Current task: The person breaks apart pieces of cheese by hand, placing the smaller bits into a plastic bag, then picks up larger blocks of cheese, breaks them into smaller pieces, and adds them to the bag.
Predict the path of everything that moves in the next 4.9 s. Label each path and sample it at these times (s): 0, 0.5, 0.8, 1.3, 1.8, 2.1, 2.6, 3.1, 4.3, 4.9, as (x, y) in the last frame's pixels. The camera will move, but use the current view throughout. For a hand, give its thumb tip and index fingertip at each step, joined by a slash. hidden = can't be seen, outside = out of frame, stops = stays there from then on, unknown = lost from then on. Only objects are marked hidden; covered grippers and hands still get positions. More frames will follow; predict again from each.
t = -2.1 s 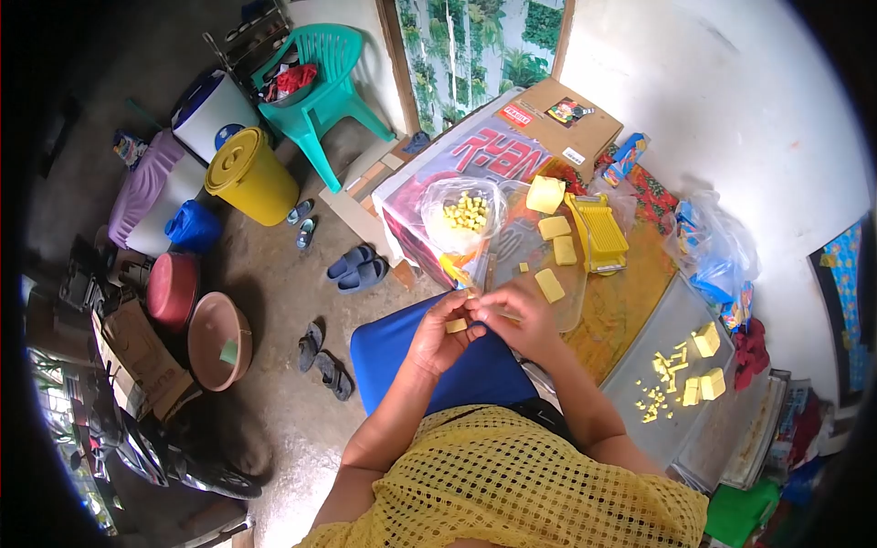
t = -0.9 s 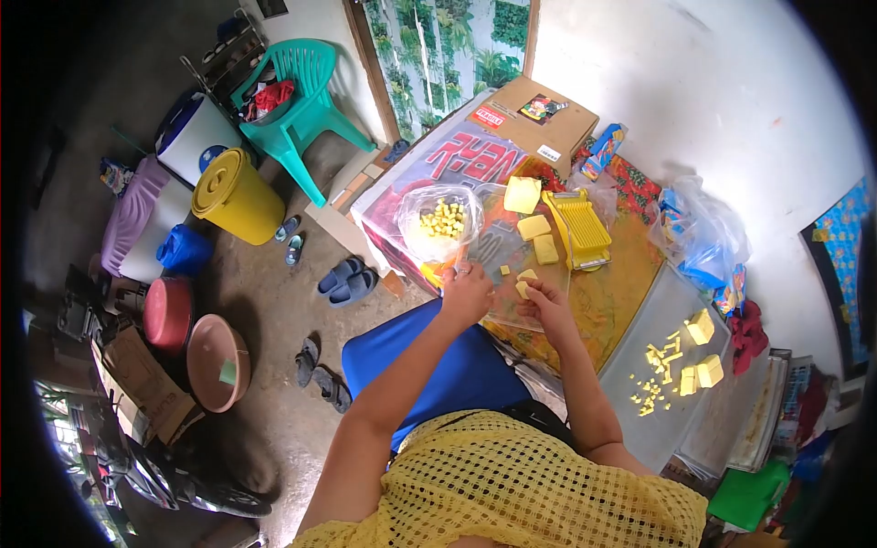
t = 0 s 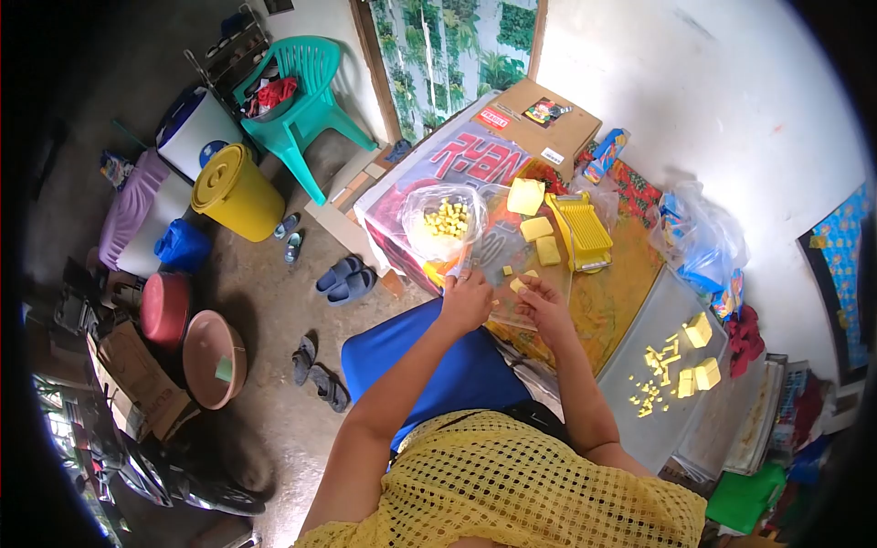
small yellow cheese piece: (518, 285) (508, 287) (499, 294) (495, 293) (495, 295) (501, 294) (520, 281) hidden (520, 295) (507, 293)
left hand: (492, 304)/(488, 299) (498, 294)/(499, 285) (485, 296)/(490, 294) (484, 296)/(495, 298) (489, 304)/(498, 299) (488, 302)/(498, 302) (488, 297)/(481, 291) (442, 222)/(443, 209) (490, 286)/(494, 298) (436, 220)/(432, 211)
right hand: (523, 289)/(520, 278) (511, 298)/(510, 280) (505, 303)/(501, 284) (501, 295)/(496, 286) (502, 299)/(497, 289) (509, 296)/(500, 287) (526, 279)/(523, 277) (506, 289)/(506, 282) (499, 293)/(497, 285) (509, 301)/(504, 284)

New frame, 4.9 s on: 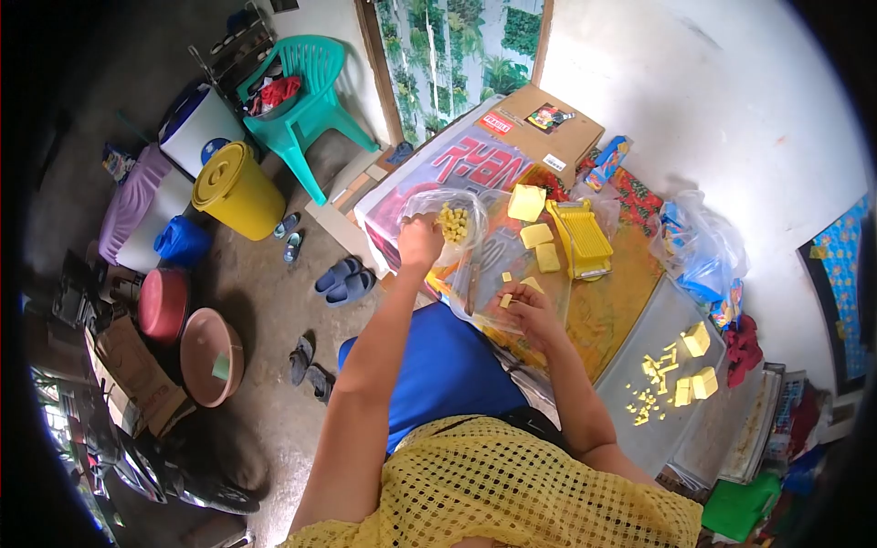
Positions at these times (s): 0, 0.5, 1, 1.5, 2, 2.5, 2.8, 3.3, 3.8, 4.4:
left hand: (436, 225)/(433, 216) (490, 291)/(489, 282) (490, 307)/(494, 301) (498, 310)/(494, 302) (497, 311)/(501, 313) (476, 299)/(482, 303) (466, 298)/(476, 303) (473, 298)/(478, 305) (462, 296)/(469, 299) (482, 279)/(490, 281)
right hand: (508, 308)/(503, 291) (511, 300)/(511, 282) (509, 313)/(506, 292) (504, 303)/(502, 297) (507, 306)/(501, 299) (508, 300)/(507, 294) (505, 301)/(506, 298) (498, 310)/(499, 306) (463, 223)/(457, 210) (514, 288)/(510, 273)

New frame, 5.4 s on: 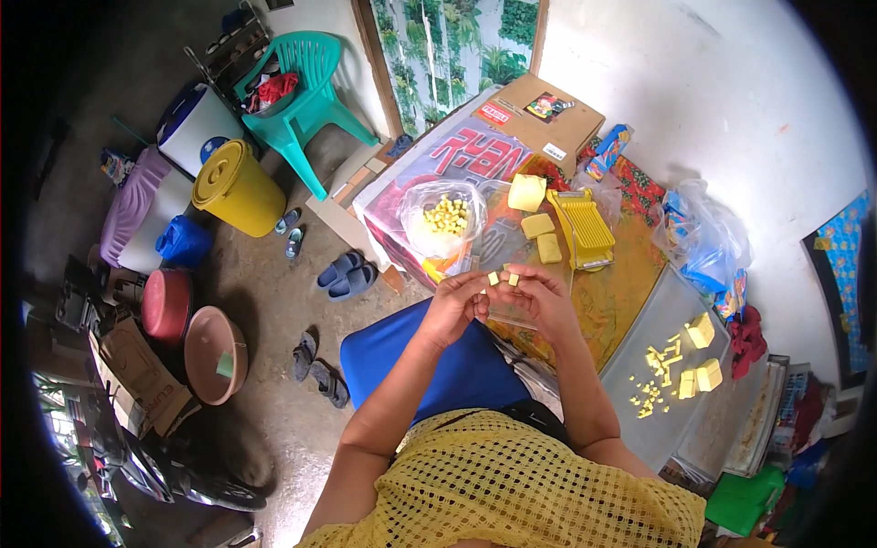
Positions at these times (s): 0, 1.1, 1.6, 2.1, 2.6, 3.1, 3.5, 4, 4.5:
left hand: (484, 280)/(493, 277) (503, 288)/(503, 290) (453, 221)/(447, 213) (480, 258)/(491, 249) (499, 277)/(496, 254) (502, 278)/(496, 252) (505, 280)/(499, 251) (485, 267)/(487, 255) (481, 271)/(485, 261)

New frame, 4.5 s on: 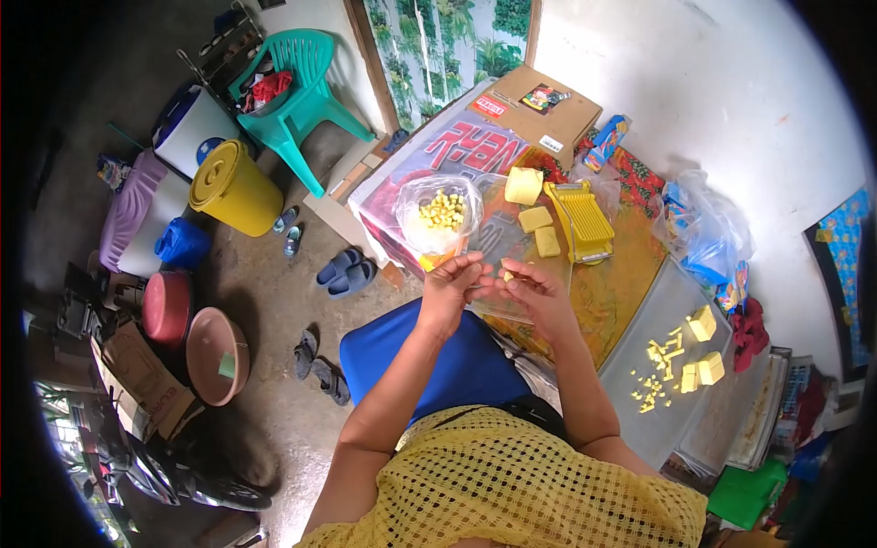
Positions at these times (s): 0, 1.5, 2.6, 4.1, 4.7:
small yellow cheese chunk: (508, 275) (507, 289) (502, 285) (459, 264) (466, 269)
left hand: (477, 267)/(481, 256) (500, 293)/(501, 268) (490, 283)/(494, 266) (455, 270)/(445, 242) (466, 278)/(456, 244)
right hand: (511, 283)/(505, 264) (512, 294)/(512, 274) (512, 286)/(504, 274) (470, 269)/(467, 258) (476, 276)/(474, 263)

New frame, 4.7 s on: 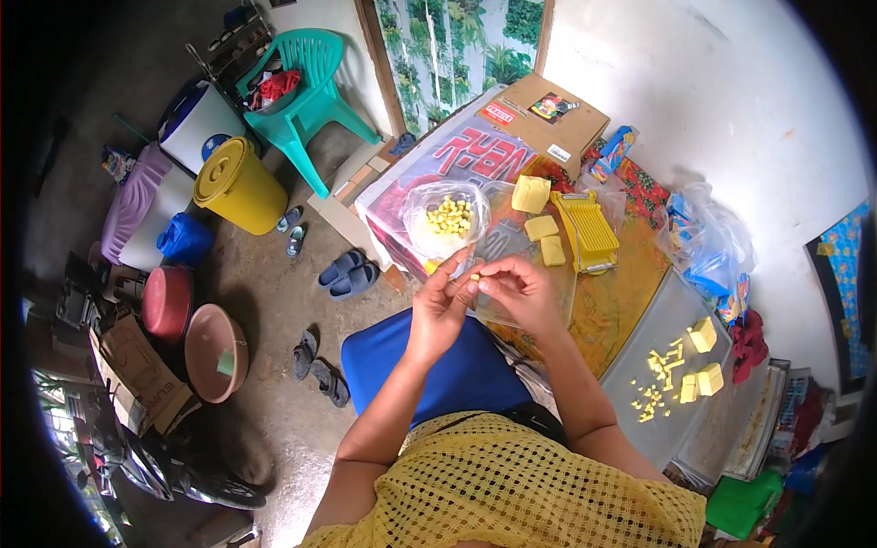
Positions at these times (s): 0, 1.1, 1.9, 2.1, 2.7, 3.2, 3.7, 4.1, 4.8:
rectangular yellow cheese slab: (546, 282) (546, 282) (546, 282) (546, 282) (546, 282) (546, 282) (546, 282) (546, 282) (520, 275)
tiny yellow cheese cube: hidden hidden (506, 271) (499, 271) (504, 289) (514, 283) (476, 232) hidden hidden
left hand: (474, 286)/(466, 251) (479, 274)/(485, 278) (451, 244)/(445, 233) (486, 279)/(483, 268) (498, 293)/(502, 291) (486, 282)/(489, 278) (455, 235)/(451, 227) (449, 231)/(447, 221) (506, 285)/(508, 281)
right hand: (485, 283)/(484, 271) (496, 285)/(502, 258) (511, 276)/(511, 262) (507, 274)/(506, 262) (510, 297)/(507, 280) (519, 291)/(514, 272) (479, 242)/(476, 226) (505, 233)/(503, 216) (514, 292)/(528, 257)

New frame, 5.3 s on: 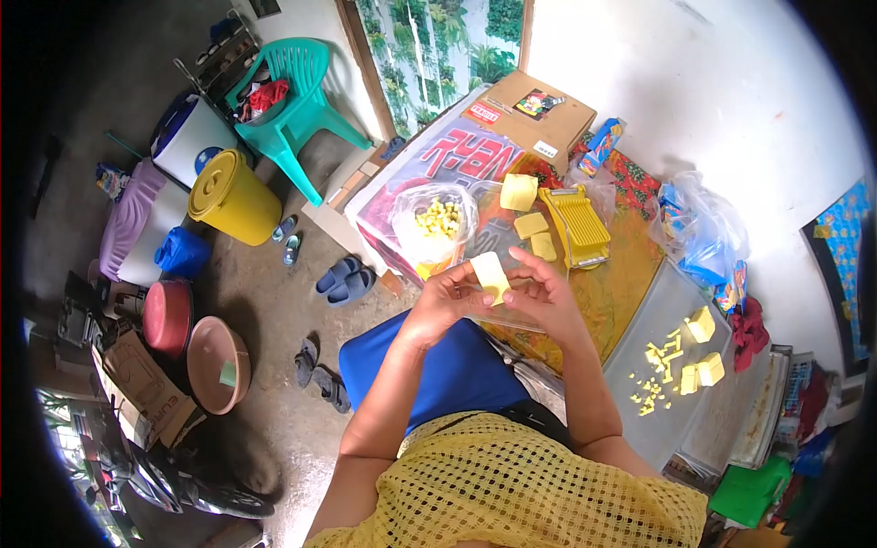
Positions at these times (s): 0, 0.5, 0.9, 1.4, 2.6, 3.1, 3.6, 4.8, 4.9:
rectangular yellow cheese slab: (491, 277) (493, 287) (494, 284) (499, 289) (500, 297) (505, 298) (515, 291) (516, 276) (516, 276)
thin yellow cheese strip: hidden hidden hidden hidden (491, 313) (492, 314) (487, 319) (507, 295) (503, 295)
left hand: (491, 294)/(493, 267) (491, 312)/(497, 273) (496, 317)/(500, 271) (498, 321)/(505, 278) (485, 287)/(494, 271) (483, 292)/(495, 282) (487, 297)/(495, 288) (483, 303)/(485, 289) (484, 301)/(487, 293)
right hand: (509, 298)/(513, 251) (509, 305)/(501, 263) (508, 308)/(504, 263) (511, 315)/(506, 266) (510, 303)/(505, 271) (515, 302)/(506, 274) (522, 296)/(517, 272) (503, 307)/(501, 290) (503, 306)/(501, 289)

